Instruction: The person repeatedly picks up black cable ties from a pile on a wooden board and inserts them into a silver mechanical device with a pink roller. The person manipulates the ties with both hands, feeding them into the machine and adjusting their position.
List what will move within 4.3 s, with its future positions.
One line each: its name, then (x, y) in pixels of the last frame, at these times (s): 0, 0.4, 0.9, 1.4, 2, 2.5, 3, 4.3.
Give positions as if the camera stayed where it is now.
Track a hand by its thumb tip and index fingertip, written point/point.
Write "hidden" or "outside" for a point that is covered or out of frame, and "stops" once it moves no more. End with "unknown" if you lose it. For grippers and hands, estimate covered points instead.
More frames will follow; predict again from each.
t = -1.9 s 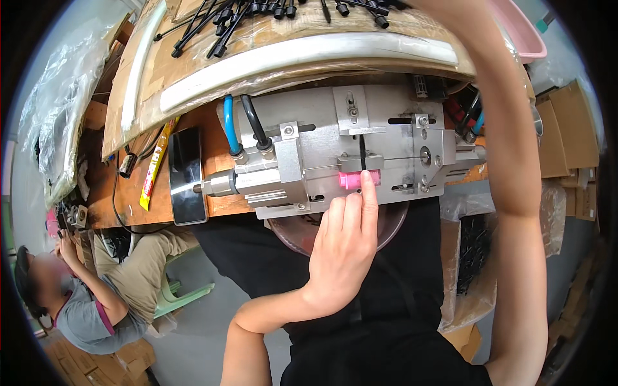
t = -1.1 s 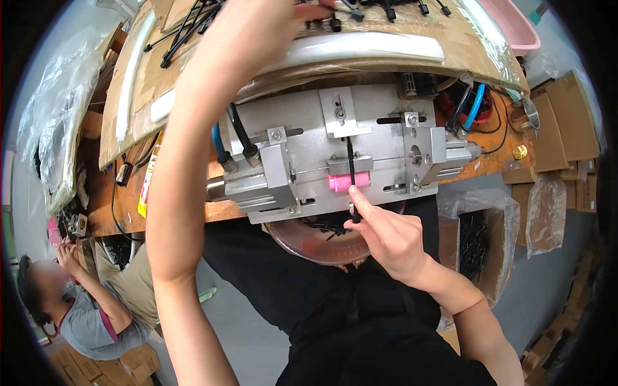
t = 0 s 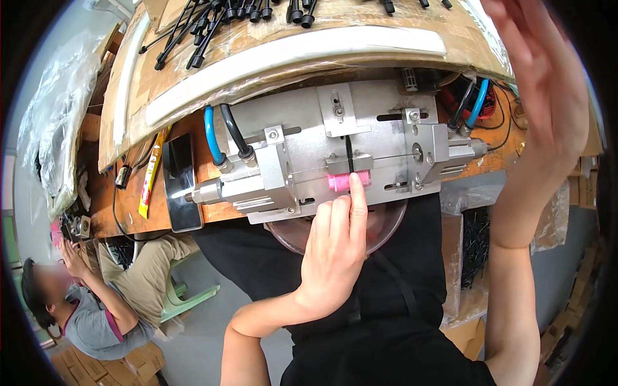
black cable tie: (350, 160) (352, 182) hidden hidden hidden hidden hidden hidden
black cable tie: (352, 123) (366, 187) (353, 178) hidden hidden hidden hidden hidden
black cable tie: hidden hidden (323, 89) (358, 160) hidden hidden hidden hidden
black cable tie: hidden hidden hidden (498, 39) (352, 176) hidden hidden hidden
left hand: (349, 223)/(354, 175) (327, 43)/(336, 18) (329, 186)/(341, 117) (351, 220)/(359, 173) (311, 4)/(303, 0) (351, 228)/(355, 182) (360, 218)/(359, 168) (343, 238)/(348, 184)
right hand: (522, 3)/outside (373, 226)/(372, 197) (399, 127)/(410, 79) (471, 54)/(462, 31) (354, 220)/(352, 184) outside unknown

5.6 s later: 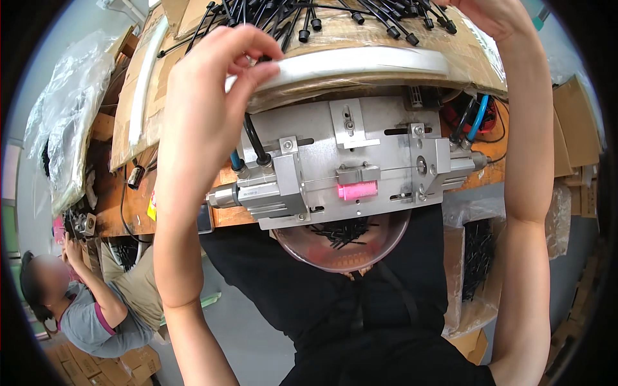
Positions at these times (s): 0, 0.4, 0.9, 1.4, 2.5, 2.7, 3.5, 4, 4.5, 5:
black cable tie: (263, 58) (340, 132) (363, 168) hidden hidden hidden hidden hidden hidden hidden
black cable tie: hidden hidden (513, 74) (358, 184) hidden hidden hidden hidden hidden hidden
black cable tie: hidden (256, 47) (256, 47) (258, 52) (360, 198) hidden hidden hidden hidden hidden
black cable tie: hidden hidden hidden hidden (377, 189) (360, 186) hidden hidden hidden hidden
black cable tie: hidden hidden hidden hidden (214, 73) (224, 76) (359, 171) hidden hidden hidden
black cable tie: hidden hidden hidden hidden hidden hidden (486, 35) (356, 185) (362, 204) hidden
black cable tie: hidden hidden hidden hidden hidden (258, 40) (258, 40) (259, 36) (322, 142) (359, 171)
left hand: (272, 61)/(271, 47) (330, 210)/(345, 158) (352, 230)/(357, 182) (231, 88)/(240, 63) (194, 93)/(198, 79) (187, 110)/(196, 89) (352, 232)/(358, 187) (243, 55)/(248, 49) (320, 216)/(325, 158) (355, 231)/(361, 187)

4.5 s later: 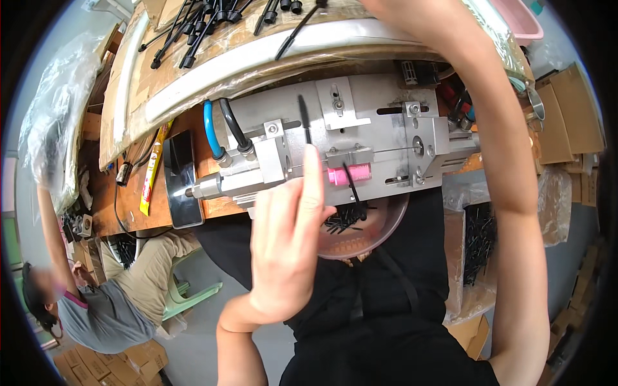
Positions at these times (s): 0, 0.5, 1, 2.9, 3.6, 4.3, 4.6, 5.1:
black cable tie: (306, 124) (350, 154) hidden hidden hidden hidden hidden hidden
black cable tie: hidden hidden hidden hidden (245, 30) (352, 154) (342, 153) hidden
black cable tie: hidden hidden hidden hidden hidden (463, 20) (449, 96) (348, 167)
black cable tie: hidden hidden hidden hidden hidden (271, 10) (271, 10) (266, 28)
left hand: (310, 202)/(310, 140) (349, 217)/(353, 171) (335, 164)/(353, 108) (337, 230)/(342, 171) (229, 29)/(235, 15) (358, 218)/(356, 173) (349, 215)/(349, 165) (274, 38)/(272, 24)
right hand: outside outside (395, 203)/(402, 169) (365, 218)/(367, 176) (265, 15)/(263, 9) (502, 48)/(473, 26) (428, 175)/(439, 136) (349, 217)/(348, 173)

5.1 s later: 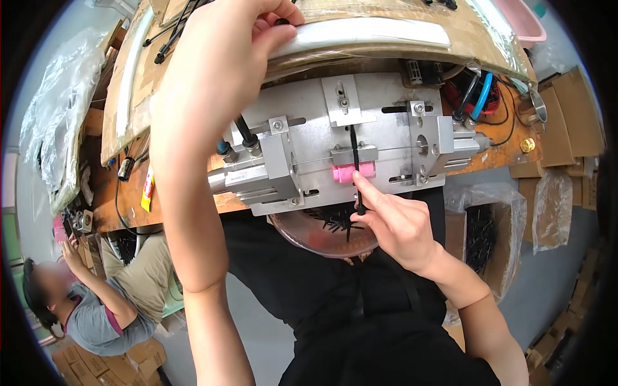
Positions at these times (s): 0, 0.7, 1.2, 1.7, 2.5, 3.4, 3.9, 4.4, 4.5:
black cable tie: (281, 21) (356, 152) hidden hidden hidden hidden hidden hidden hidden
black cable tie: hidden hidden outside (260, 32) (352, 138) hidden hidden hidden hidden
black cable tie: hidden hidden outside (429, 37) (423, 159) (365, 171) hidden hidden hidden
black cable tie: hidden hidden hidden hidden hidden (266, 37) (361, 155) (361, 167) hidden
black cable tie: hidden hidden hidden hidden hidden hidden hidden (382, 172) (357, 167)
left hand: (289, 31)/(286, 18) (361, 216)/(362, 166) outside (289, 87)/(277, 68) (355, 197)/(359, 139) (284, 39)/(257, 28) (351, 221)/(360, 174) (295, 39)/(313, 17) (309, 9)/(293, 10)
right hand: (356, 215)/(357, 170) (412, 207)/(418, 165) outside outside (412, 198)/(425, 161) outside outside (374, 223)/(383, 181) (357, 219)/(360, 176)

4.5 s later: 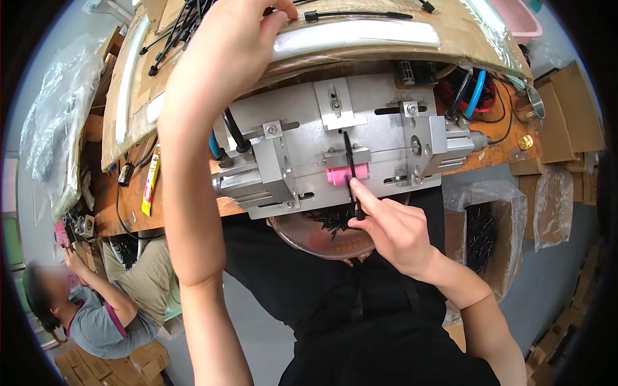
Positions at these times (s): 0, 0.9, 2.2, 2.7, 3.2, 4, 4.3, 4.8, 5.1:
black cable tie: (269, 11) (315, 116) hidden hidden hidden hidden hidden hidden hidden
black cable tie: hidden hidden hidden (243, 2) (352, 155) hidden hidden hidden hidden
black cable tie: hidden hidden hidden hidden (506, 18) (353, 165) (347, 176) (347, 176) hidden
black cable tie: hidden hidden hidden hidden hidden (292, 4) (233, 26) (310, 143) (350, 150)
left hand: (297, 12)/(281, 14) (325, 201)/(317, 142) (324, 2)/outside (236, 12)/outside (345, 224)/(357, 172) (287, 15)/outside (233, 39)/(247, 23) (317, 223)/(319, 169) (350, 214)/(354, 166)
right hand: (354, 220)/(355, 178) outside (429, 105)/(428, 76) outside (527, 61)/(509, 35) (355, 215)/(354, 173) (395, 111)/(387, 86) outside outside

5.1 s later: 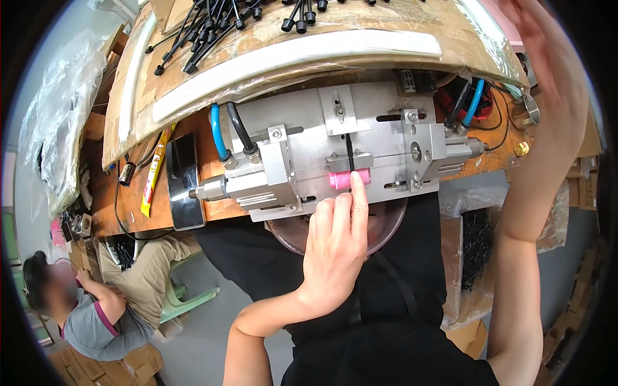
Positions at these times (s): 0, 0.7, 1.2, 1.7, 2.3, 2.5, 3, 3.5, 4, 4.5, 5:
black cable tie: hidden (297, 18) (350, 163) (351, 161) hidden hidden hidden hidden hidden hidden hidden
black cable tie: hidden hidden hidden hidden (294, 22) (266, 40) (352, 156) (352, 187) hidden hidden hidden
black cable tie: hidden hidden hidden hidden outside outside (515, 31) (358, 176) (347, 186) hidden hidden
black cable tie: hidden hidden hidden hidden hidden hidden (256, 12) (275, 16) (314, 151) (357, 156) hidden
left hand: (349, 219)/(354, 172) (304, 29)/(293, 16) (347, 223)/(357, 184) (350, 224)/(356, 178) (292, 35)/(297, 16) (271, 64)/(280, 5) (357, 220)/(360, 172) (289, 23)/(259, 15) (323, 229)/(334, 181) (350, 225)/(363, 169) (304, 3)/outside
right hand: outside (357, 220)/(353, 177) (408, 194)/(408, 161) (417, 196)/(419, 168) (399, 5)/(398, 2) outside (531, 83)/(519, 56) (360, 222)/(359, 183) (368, 29)/(357, 14) (446, 23)/outside (357, 218)/(353, 181)

